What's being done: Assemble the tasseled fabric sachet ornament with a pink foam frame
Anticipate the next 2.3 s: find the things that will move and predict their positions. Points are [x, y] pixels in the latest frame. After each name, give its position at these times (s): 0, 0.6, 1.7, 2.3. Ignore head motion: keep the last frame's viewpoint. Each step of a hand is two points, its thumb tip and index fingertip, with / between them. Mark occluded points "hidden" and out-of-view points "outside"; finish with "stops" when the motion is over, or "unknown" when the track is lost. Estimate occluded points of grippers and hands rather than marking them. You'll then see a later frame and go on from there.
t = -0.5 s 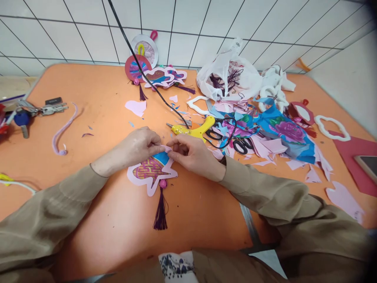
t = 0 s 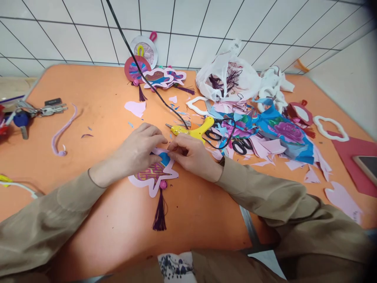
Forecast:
left hand: [157, 150]/[164, 148] [159, 147]/[155, 150] [158, 147]/[158, 151] [168, 171]/[158, 167]

